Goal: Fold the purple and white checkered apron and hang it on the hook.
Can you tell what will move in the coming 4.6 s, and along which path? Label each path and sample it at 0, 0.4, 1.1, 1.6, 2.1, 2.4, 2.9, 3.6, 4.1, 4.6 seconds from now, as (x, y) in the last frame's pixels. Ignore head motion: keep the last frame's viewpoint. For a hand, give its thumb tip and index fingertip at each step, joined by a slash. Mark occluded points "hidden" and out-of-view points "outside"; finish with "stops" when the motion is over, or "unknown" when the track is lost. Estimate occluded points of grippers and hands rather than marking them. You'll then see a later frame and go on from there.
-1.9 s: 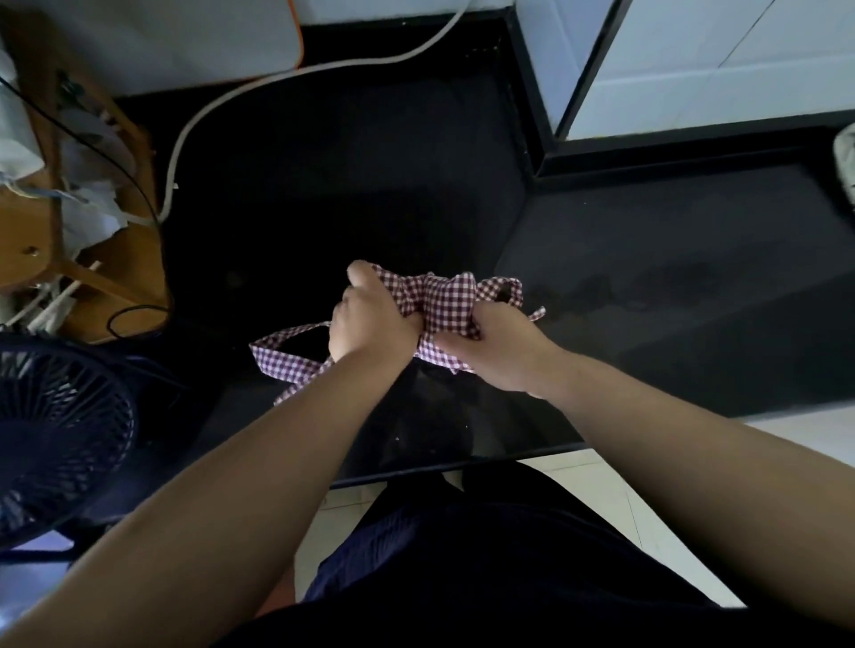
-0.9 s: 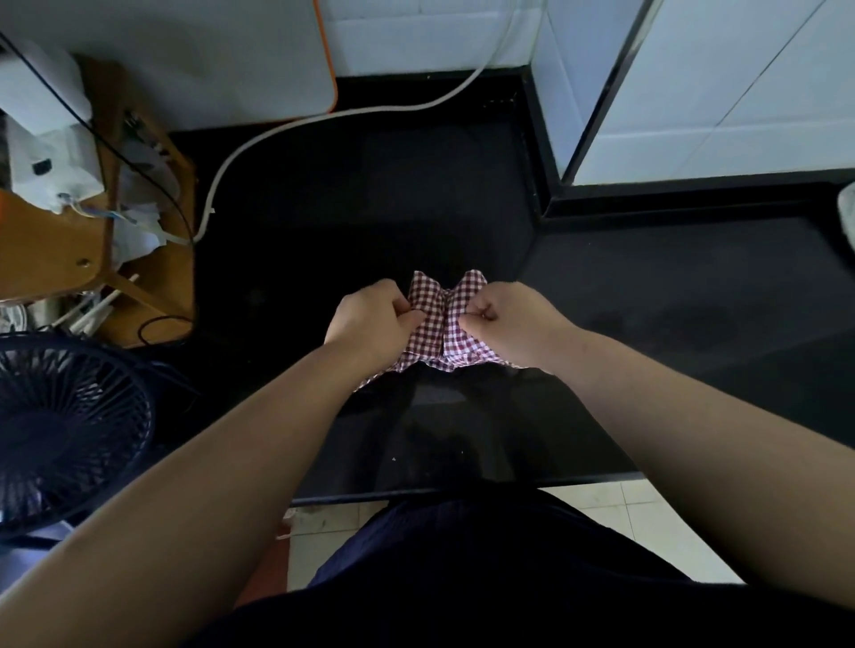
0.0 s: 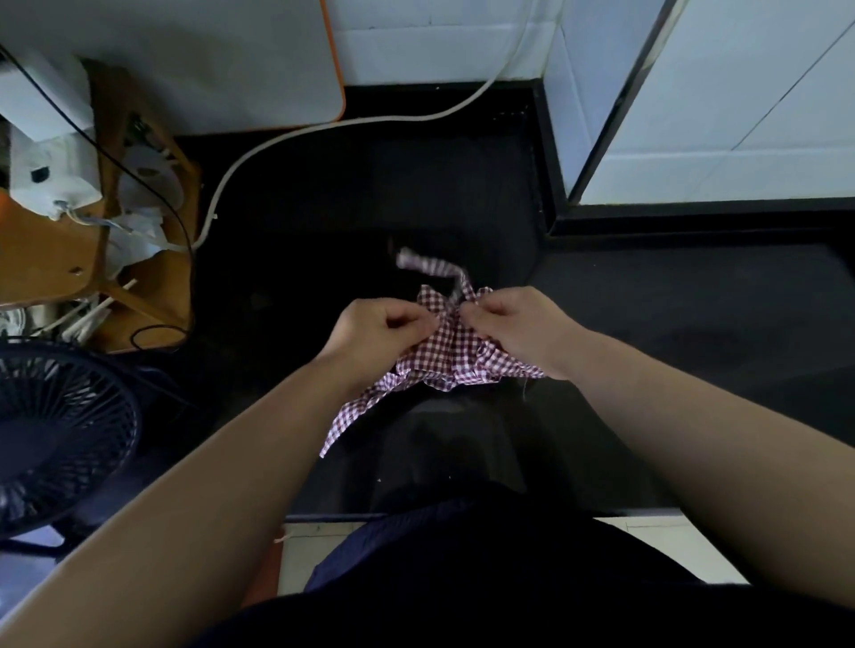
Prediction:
purple and white checkered apron: (448, 347) (449, 349) (453, 351) (454, 349) (450, 348) (448, 350) (451, 364) (457, 367) (467, 365) (449, 362)
left hand: (436, 321)/(436, 319) (438, 302)/(455, 301) (441, 316)/(452, 318) (441, 313)/(449, 307) (424, 313)/(437, 314) (396, 321)/(414, 326) (444, 304)/(452, 329) (442, 333)/(434, 317) (445, 323)/(440, 329) (396, 340)/(407, 340)
right hand: (457, 306)/(463, 335) (445, 311)/(460, 340) (434, 296)/(434, 327) (449, 317)/(433, 326) (465, 294)/(464, 322) (485, 301)/(496, 330) (454, 319)/(458, 329) (448, 335)/(449, 333) (448, 316)/(445, 335) (469, 325)/(450, 319)

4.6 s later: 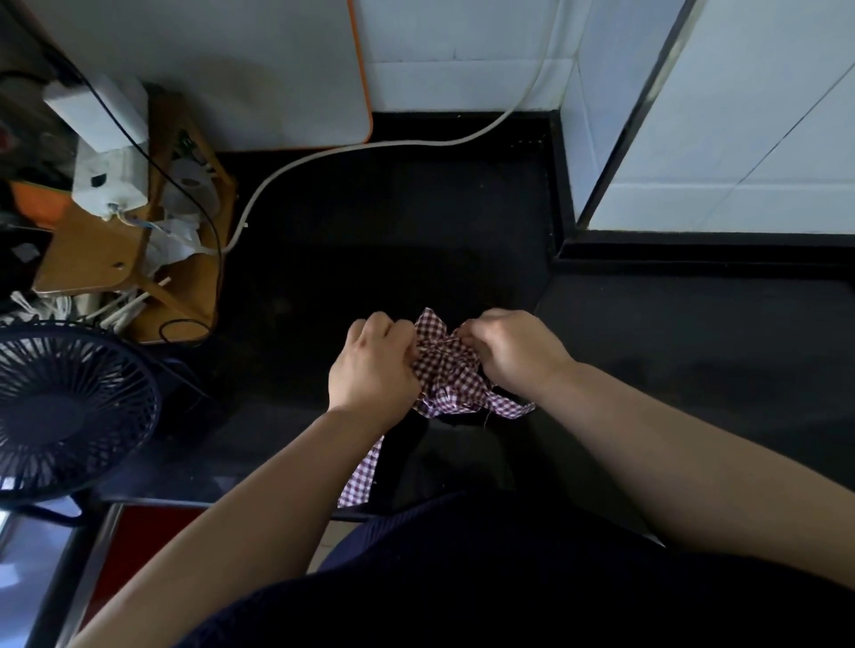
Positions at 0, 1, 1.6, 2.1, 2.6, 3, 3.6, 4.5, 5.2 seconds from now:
purple and white checkered apron: (448, 371) (505, 388) outside outside hidden hidden hidden hidden hidden
left hand: (398, 347)/(408, 348) (498, 334)/(505, 343) outside unknown
right hand: (469, 337)/(452, 331) (539, 314)/(546, 342) outside unknown

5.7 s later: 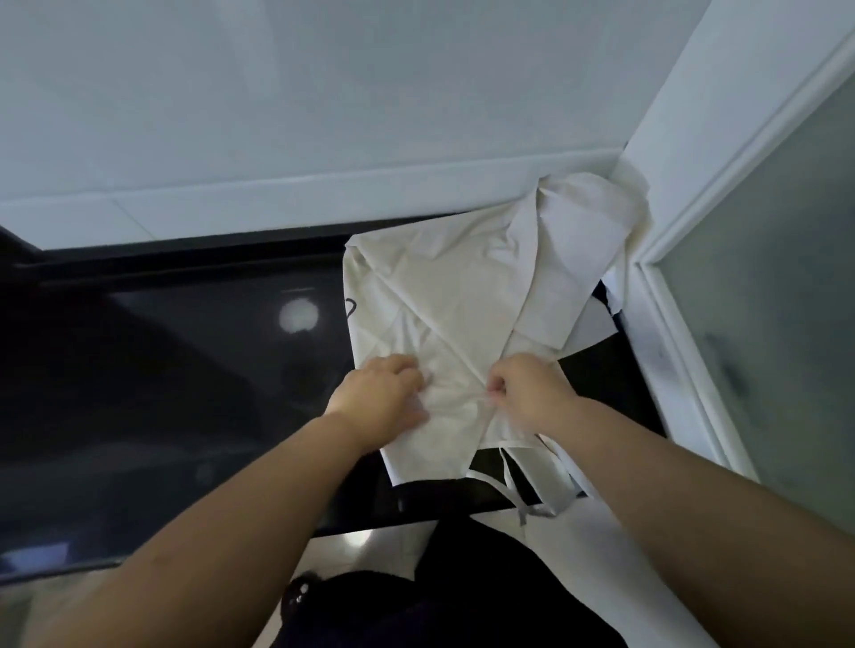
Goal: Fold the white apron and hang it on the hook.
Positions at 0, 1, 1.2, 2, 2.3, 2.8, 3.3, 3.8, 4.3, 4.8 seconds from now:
white apron with utensil print: (454, 341) outside outside outside outside outside outside hidden outside outside
left hand: (432, 402)/(428, 371) outside outside outside outside unknown
right hand: (494, 391)/(489, 394) outside outside outside outside outside unknown

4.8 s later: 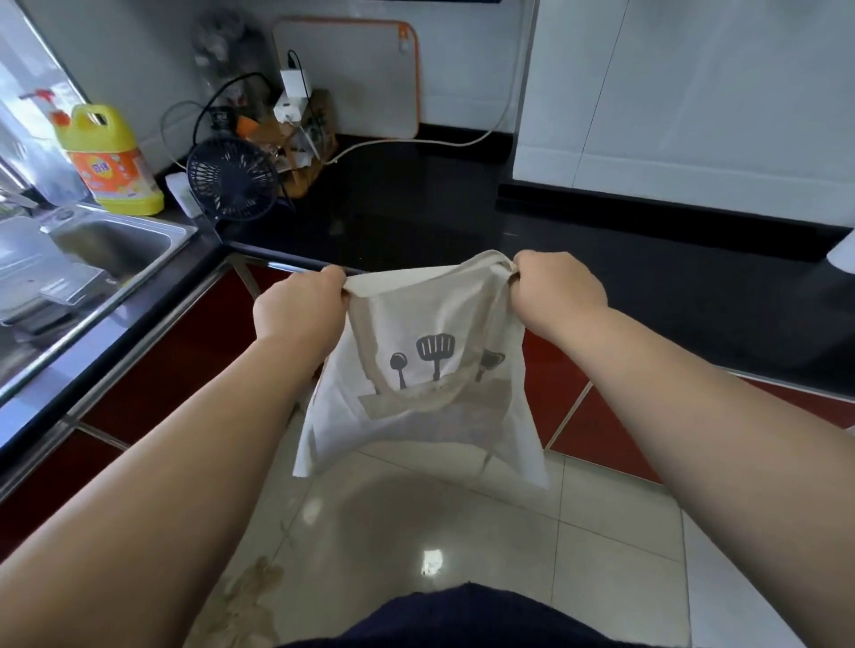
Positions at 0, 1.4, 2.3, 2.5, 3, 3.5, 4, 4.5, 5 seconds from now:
white apron with utensil print: (427, 374) (421, 165) (426, 233) (422, 227) (418, 232) (419, 230) (412, 219) stops
left hand: (326, 280)/(327, 282) (386, 35)/(382, 24) (387, 200)/(383, 206) (377, 194)/(382, 201) (360, 198)/(362, 208) (398, 193)/(391, 179) (389, 197)/(388, 191) (434, 211)/(441, 203) (433, 195)/(430, 199)
right hand: (529, 270)/(526, 288) (473, 33)/(479, 12) (412, 207)/(421, 206) (410, 199)/(417, 196) (456, 187)/(459, 191) (425, 184)/(421, 169) (437, 121)/(442, 97) (451, 209)/(450, 205) (443, 203)/(450, 203)

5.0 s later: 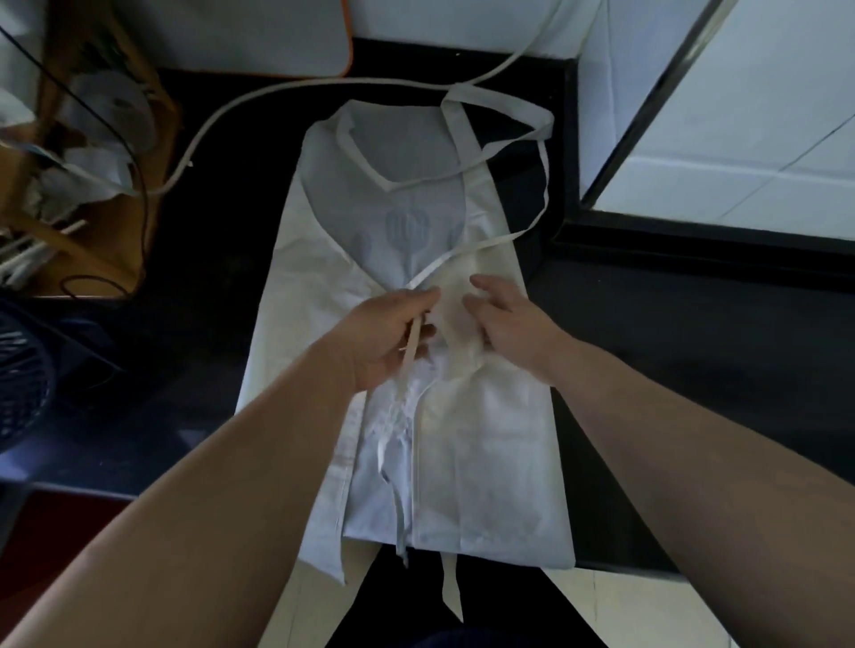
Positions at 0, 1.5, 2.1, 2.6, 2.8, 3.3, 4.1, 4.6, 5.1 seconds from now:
white apron with utensil print: (407, 350) (387, 338) (395, 329) (405, 336) (406, 337) (412, 367) (417, 351) (409, 326) (410, 318)
left hand: (442, 296)/(439, 309) (368, 295)/(369, 270) (280, 404)/(282, 367) (378, 488)/(356, 420) (407, 611)/(404, 484) (422, 551)/(422, 543) (340, 362)/(341, 316) (318, 254)/(325, 226) (253, 219)/(244, 199)
right hand: (461, 298)/(465, 275) (420, 268)/(423, 248) (387, 345)/(404, 295) (430, 430)/(432, 401) (442, 498)/(447, 448) (453, 538)/(453, 516) (438, 344)/(448, 297) (450, 242)/(456, 226) (504, 221)/(515, 194)

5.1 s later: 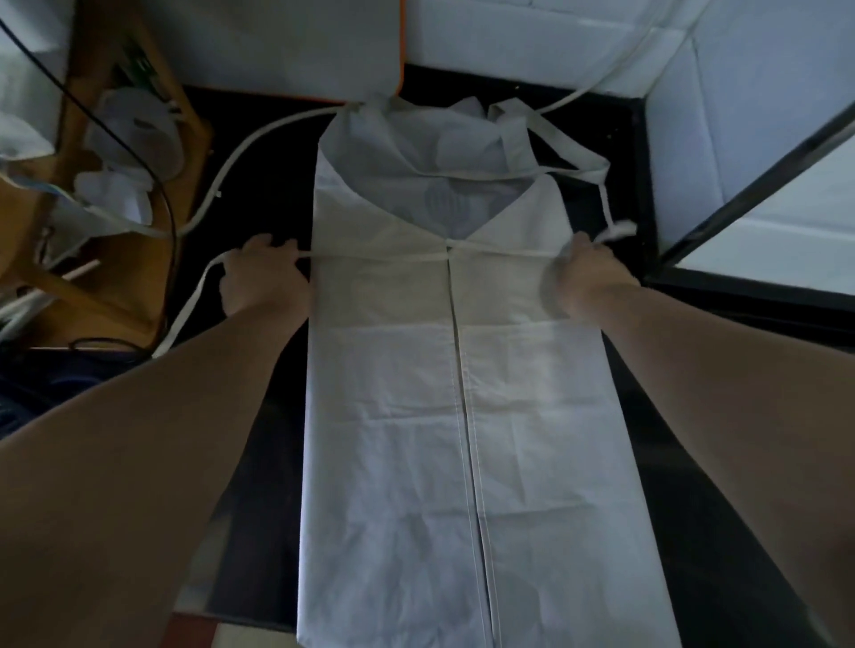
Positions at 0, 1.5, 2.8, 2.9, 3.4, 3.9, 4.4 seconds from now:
white apron with utensil print: (461, 374) (486, 432) (473, 392) (472, 392) (477, 392) (478, 383) (467, 386)
left hand: (291, 261)/(280, 235) outside/(454, 594) (417, 574)/(446, 534) (435, 572)/(445, 527) (459, 617)/(445, 529) (401, 576)/(412, 511) (340, 530)/(342, 525)
right hand: (569, 272)/(578, 241) outside/(523, 561) (547, 523)/(570, 519) (600, 536)/(594, 514) (636, 494)/(672, 492) (543, 528)/(574, 551) (588, 508)/(604, 524)

